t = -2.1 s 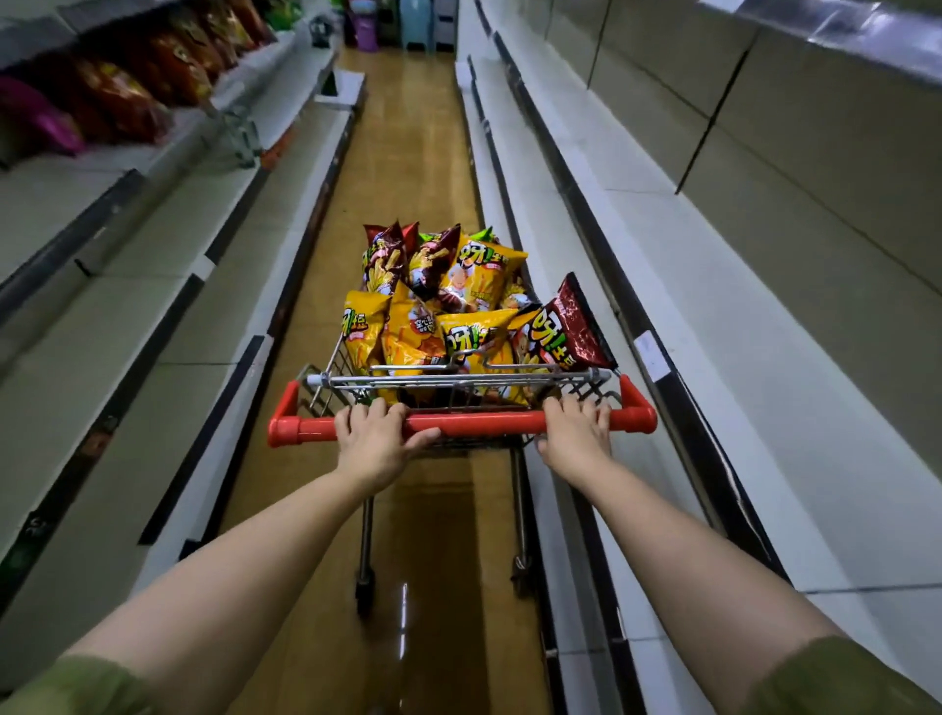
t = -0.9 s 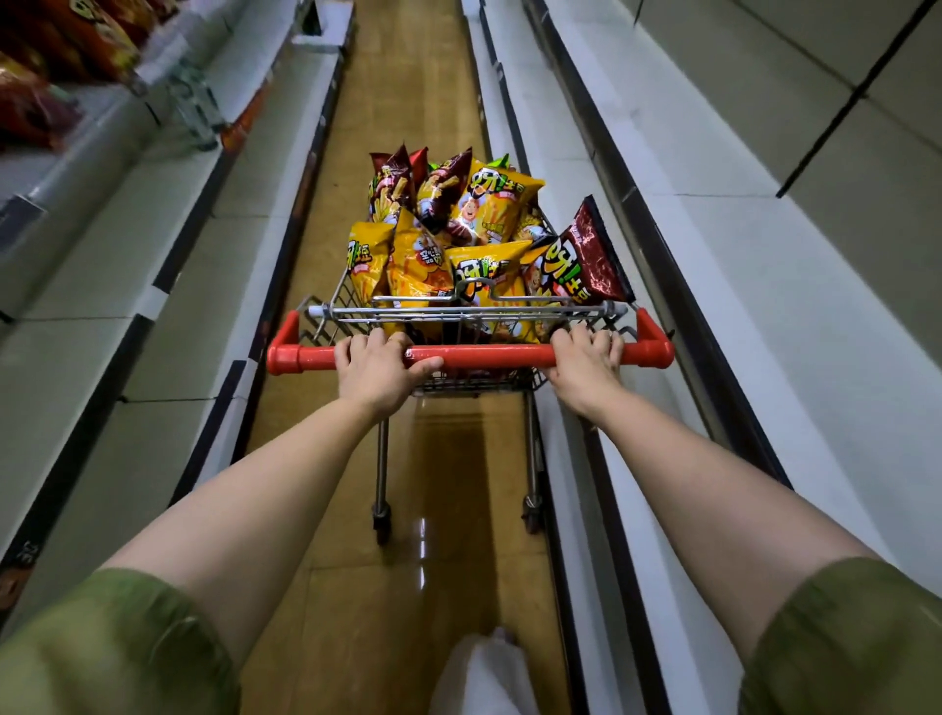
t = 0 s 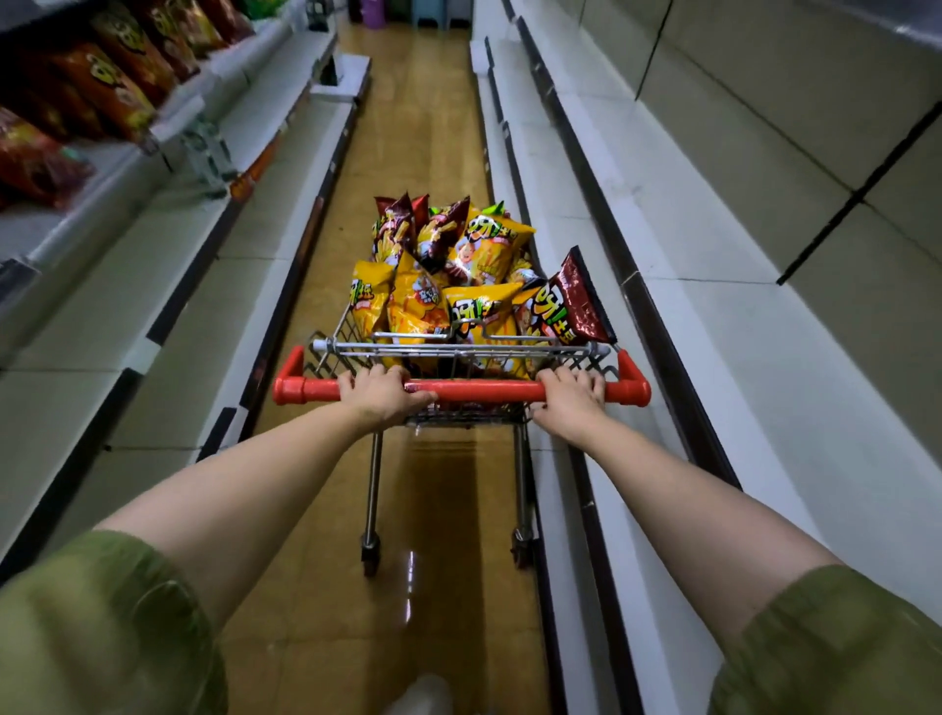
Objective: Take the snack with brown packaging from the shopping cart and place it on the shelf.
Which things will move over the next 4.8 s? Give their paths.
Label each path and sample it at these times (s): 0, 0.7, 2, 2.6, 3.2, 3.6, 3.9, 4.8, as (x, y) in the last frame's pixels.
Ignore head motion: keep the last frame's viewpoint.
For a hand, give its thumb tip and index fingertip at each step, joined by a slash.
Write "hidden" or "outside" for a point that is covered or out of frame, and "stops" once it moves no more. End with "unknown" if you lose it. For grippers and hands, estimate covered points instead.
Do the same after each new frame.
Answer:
brown snack bag: (564, 307) (558, 301) (500, 176) (359, 177) (344, 208) (337, 207) (359, 183) (530, 139)
brown snack bag: (393, 230) (393, 230) (393, 230) (393, 230) (404, 222) (400, 218) (440, 186) (678, 130)
left hand: (435, 389)/(403, 375) (525, 284)/(508, 257) (482, 218)/(476, 182) (366, 180)/(352, 184) (348, 211)/(331, 215) (343, 211)/(322, 210) (362, 190)/(346, 183) (534, 152)/(522, 148)
right hand: (531, 405)/(537, 377) (557, 279)/(593, 252) (501, 164)/(481, 129) (435, 185)/(446, 202) (386, 243)/(420, 221) (384, 231)/(415, 214) (428, 191)/(467, 168) (649, 185)/(758, 102)

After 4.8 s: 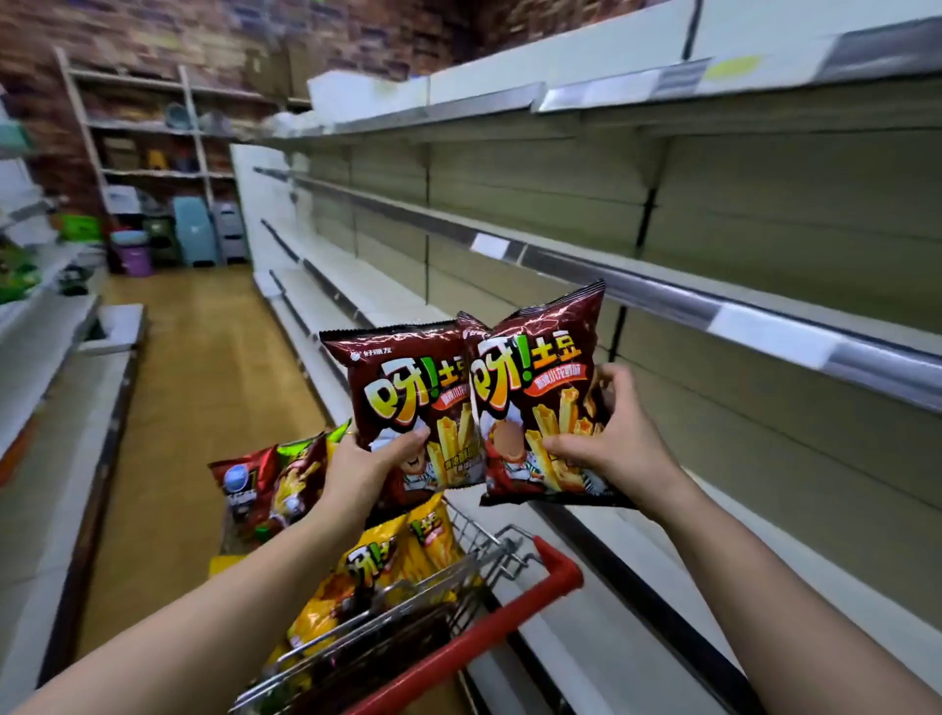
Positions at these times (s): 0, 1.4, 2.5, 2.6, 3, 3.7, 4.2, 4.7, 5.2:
brown snack bag: (412, 413) hidden outside outside outside outside hidden hidden hidden
brown snack bag: (542, 401) hidden outside outside hidden hidden hidden hidden hidden
left hand: (428, 430)/(405, 420) outside outside outside outside outside outside (609, 340)/(602, 359) (332, 402)/(334, 416)

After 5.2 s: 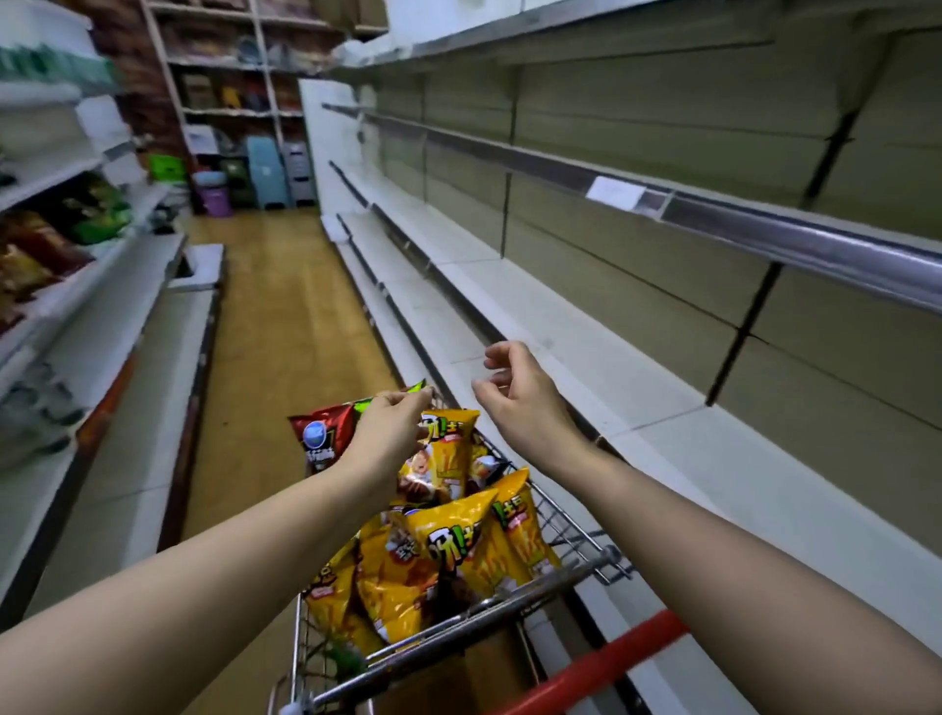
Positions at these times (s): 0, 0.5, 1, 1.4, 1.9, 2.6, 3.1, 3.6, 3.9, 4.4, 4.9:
brown snack bag: (417, 469) (417, 469) (374, 436) (379, 421) (394, 361) (473, 318) outside hidden hidden hidden hidden
left hand: (430, 385)/(430, 401) (363, 421)/(366, 435) (336, 466)/(332, 477) (347, 445)/(341, 456) (402, 372)/(392, 396) (479, 356)/(454, 338) outside/(846, 338) unknown
right hand: (477, 375)/(482, 349) (391, 423)/(417, 413) (356, 474)/(397, 454) (376, 450)/(402, 439) (425, 402)/(426, 384) (490, 332)/(509, 314) outside unknown

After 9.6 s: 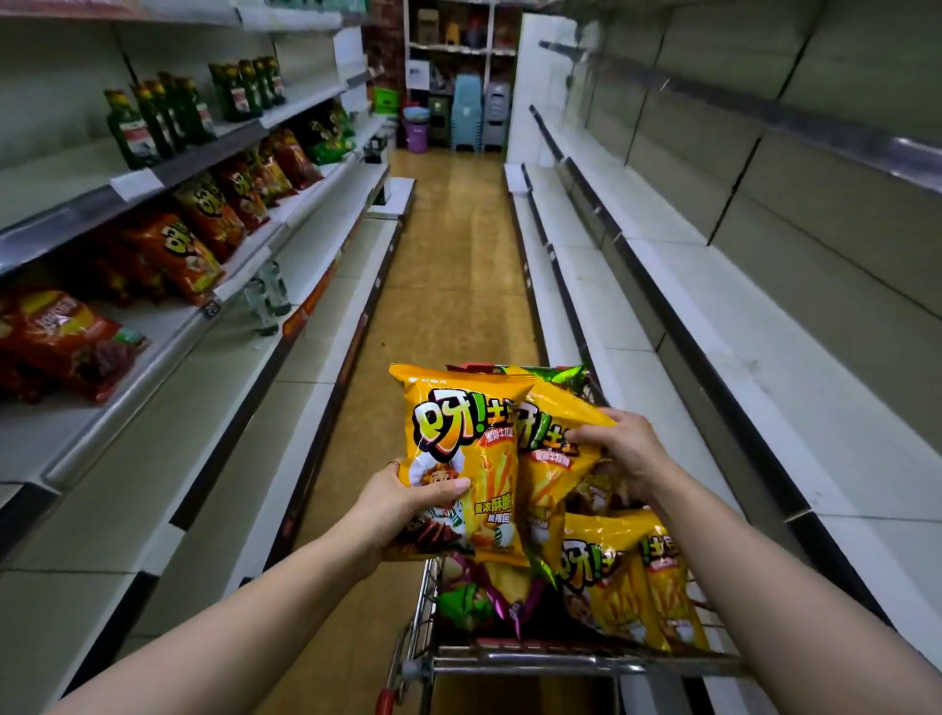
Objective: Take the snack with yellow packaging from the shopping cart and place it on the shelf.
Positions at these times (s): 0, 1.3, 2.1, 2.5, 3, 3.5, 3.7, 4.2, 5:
yellow snack bag: (464, 461) (854, 373) hidden hidden hidden hidden hidden hidden hidden
yellow snack bag: (556, 464) outside hidden hidden hidden hidden hidden hidden hidden
left hand: (468, 491)/(457, 472) (846, 444)/(828, 414) unknown
right hand: (563, 439)/(569, 422) outside unknown

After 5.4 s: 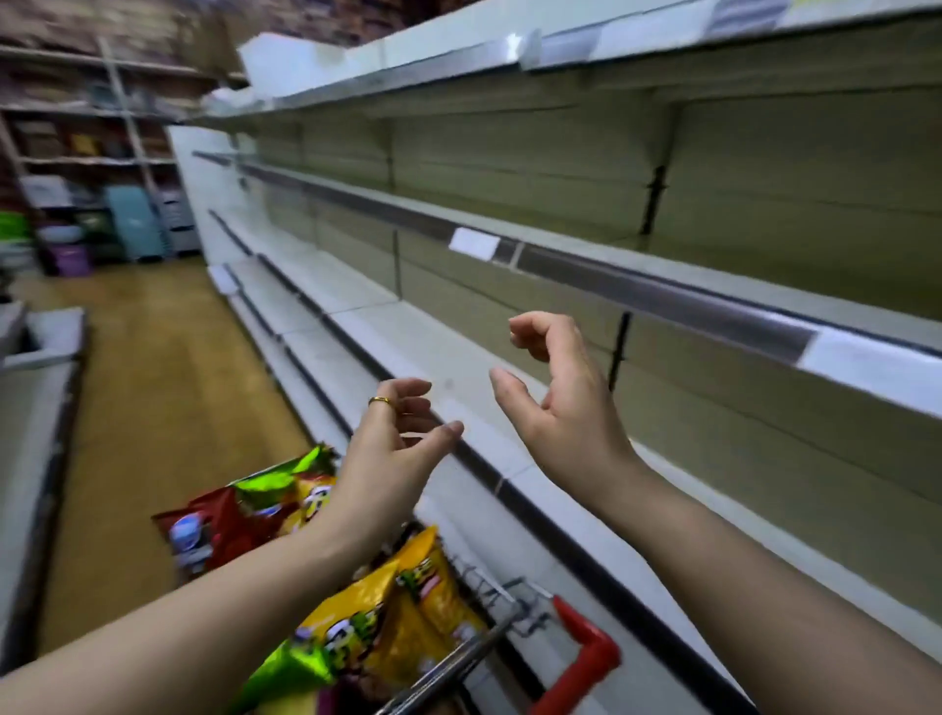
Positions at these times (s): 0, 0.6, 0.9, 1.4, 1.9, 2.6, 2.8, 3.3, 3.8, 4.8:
yellow snack bag: (368, 637) (368, 637) (363, 635) (370, 599) (303, 521) (263, 551) (257, 560) (226, 548) (184, 490) (687, 321)
yellow snack bag: (313, 498) (313, 498) (313, 498) (313, 498) (332, 509) (349, 519) (345, 528) (327, 473) (348, 414) outside
left hand: (458, 418)/(436, 382) (262, 563)/(236, 551) (267, 590)/(240, 584) (309, 576)/(264, 574) (305, 537)/(289, 527) (267, 558)/(249, 564) (261, 568)/(241, 574) (233, 558)/(214, 562) (209, 502)/(196, 488) (740, 324)/(670, 309)
right hand: (492, 366)/(501, 324) (312, 558)/(338, 504) (346, 640)/(350, 559) (384, 576)/(372, 551) (335, 475)/(321, 447) (318, 529)/(369, 512) (310, 544)/(363, 528) (310, 490)/(354, 450) (331, 439)/(385, 377) outside

